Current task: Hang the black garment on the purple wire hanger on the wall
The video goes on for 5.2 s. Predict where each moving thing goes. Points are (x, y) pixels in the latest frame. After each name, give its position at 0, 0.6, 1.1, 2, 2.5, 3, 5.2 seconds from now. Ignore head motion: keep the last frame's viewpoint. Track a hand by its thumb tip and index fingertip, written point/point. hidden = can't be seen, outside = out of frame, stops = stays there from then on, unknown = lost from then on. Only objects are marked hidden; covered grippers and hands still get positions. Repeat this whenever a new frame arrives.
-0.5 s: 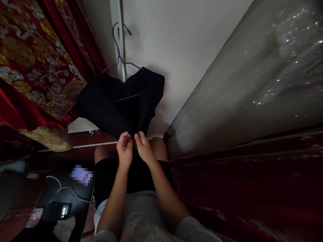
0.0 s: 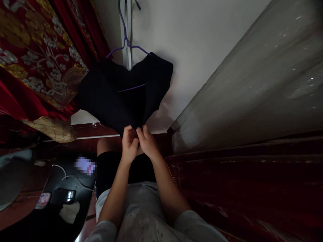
black garment: (129, 101) (130, 102) (131, 99) (122, 103) (132, 114) (136, 129) (136, 100)
purple wire hanger: (126, 44) (126, 44) (126, 44) (126, 44) (126, 44) (126, 44) (119, 35)
right hand: (137, 128)/(138, 132) (132, 131)/(132, 138) (130, 64)/(127, 75) (130, 104)/(129, 111) (130, 123)/(129, 116) (133, 105)/(133, 103) (210, 43)/(173, 52)

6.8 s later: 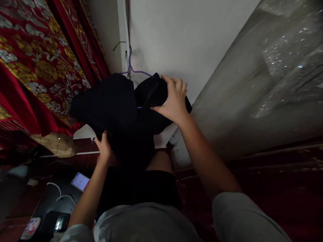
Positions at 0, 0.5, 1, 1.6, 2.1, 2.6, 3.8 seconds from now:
black garment: (129, 118) (120, 118) (137, 119) (136, 119) (139, 126) (134, 118) (137, 135)
purple wire hanger: (130, 69) (134, 77) stops
left hand: (106, 130)/(103, 130) (109, 146)/(101, 144) (138, 153)/(141, 151) (144, 145)/(146, 146) (142, 96)/(140, 96) unknown
right hand: (150, 107)/(162, 77) (131, 139)/(131, 145) (139, 145)/(141, 154) (141, 83)/(141, 96) (139, 94)/(142, 105) (137, 129)/(137, 135) (140, 107)/(136, 105)

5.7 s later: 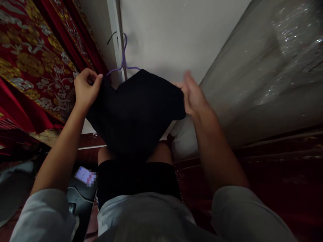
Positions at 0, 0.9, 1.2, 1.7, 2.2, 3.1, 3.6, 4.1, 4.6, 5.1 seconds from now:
black garment: (135, 113) (115, 136) (124, 124) (131, 114) (130, 112) (131, 112) (131, 112) (130, 112) (130, 111) (130, 117)
purple wire hanger: (124, 65) (87, 106) (99, 82) (118, 71) stops
left hand: (101, 72)/(98, 77) (93, 105)/(89, 104) (75, 91)/(75, 87) (122, 131)/(122, 130) (136, 146)/(124, 136) (133, 148)/(133, 148) (132, 148)/(134, 147) (130, 148)/(133, 148) (131, 147)/(134, 148) (127, 118)/(128, 110)
right hand: (180, 74)/(166, 92) (135, 108)/(135, 109) (149, 84)/(145, 92) (179, 77)/(168, 83) (135, 143)/(134, 141) (134, 146)/(135, 148) (133, 145)/(134, 148) (132, 145)/(133, 147) (133, 133)/(132, 136) (128, 89)/(130, 97)

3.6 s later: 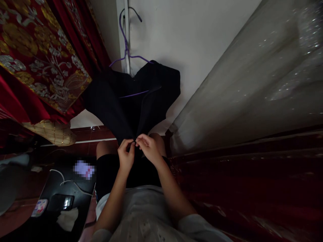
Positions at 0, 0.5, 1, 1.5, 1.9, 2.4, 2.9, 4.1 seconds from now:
black garment: (134, 104) (133, 104) (134, 104) (134, 110) (134, 113) (136, 112) (137, 107) (131, 118)
left hand: (134, 143)/(136, 142) (132, 143)/(135, 142) (133, 142)/(136, 142) (131, 110)/(133, 102) (136, 63)/(134, 70) (134, 76)/(137, 77) (107, 115)/(112, 121) (125, 125)/(121, 127)
right hand: (136, 139)/(136, 143) (134, 140)/(135, 141) (136, 126)/(135, 130) (134, 78)/(136, 87) (136, 92)/(139, 98) (136, 91)/(138, 97) (142, 122)/(142, 126) (127, 90)/(125, 89)

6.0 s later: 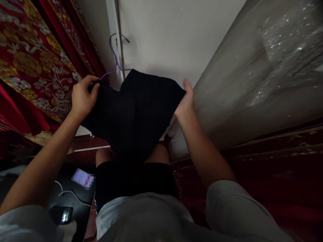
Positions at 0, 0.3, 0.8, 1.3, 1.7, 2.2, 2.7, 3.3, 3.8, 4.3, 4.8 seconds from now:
black garment: (134, 114) (138, 102) (112, 148) (128, 113) (121, 115) (113, 115) (133, 111) (136, 116) (128, 106) (138, 125) (131, 142)
purple wire hanger: (117, 68) (102, 62) (104, 120) (141, 67) (121, 64) (127, 69) stops
left hand: (97, 83)/(94, 83) (98, 82)/(94, 83) (127, 113)/(109, 119) (89, 112)/(104, 115) (102, 129)/(100, 127) (103, 143)/(97, 139) (130, 145)/(134, 144) (129, 112)/(128, 104) (75, 81)/(78, 87) (113, 126)/(112, 131) (123, 135)/(127, 137)

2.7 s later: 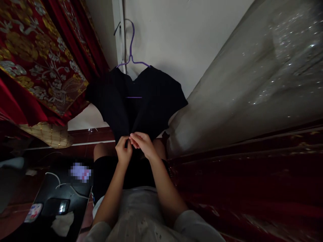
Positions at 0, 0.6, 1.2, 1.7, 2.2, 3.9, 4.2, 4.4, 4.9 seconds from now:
black garment: (134, 106) (137, 111) (130, 101) (138, 121) (130, 137) (140, 109) (134, 111) (135, 112) (141, 100)
purple wire hanger: (131, 60) (131, 60) (131, 60) (131, 60) (131, 60) (131, 60) (131, 60) (131, 60) (114, 35)
left hand: (130, 141)/(133, 140) (130, 107)/(130, 99) (75, 70)/(78, 77) (113, 121)/(111, 126) (123, 131)/(126, 132) (95, 72)/(94, 71) (105, 72)/(100, 73) (99, 80)/(100, 74) (101, 61)/(108, 56)
right hand: (130, 134)/(131, 141) (132, 78)/(135, 90) (131, 111)/(132, 117) (136, 131)/(135, 131) (126, 125)/(130, 127) unknown

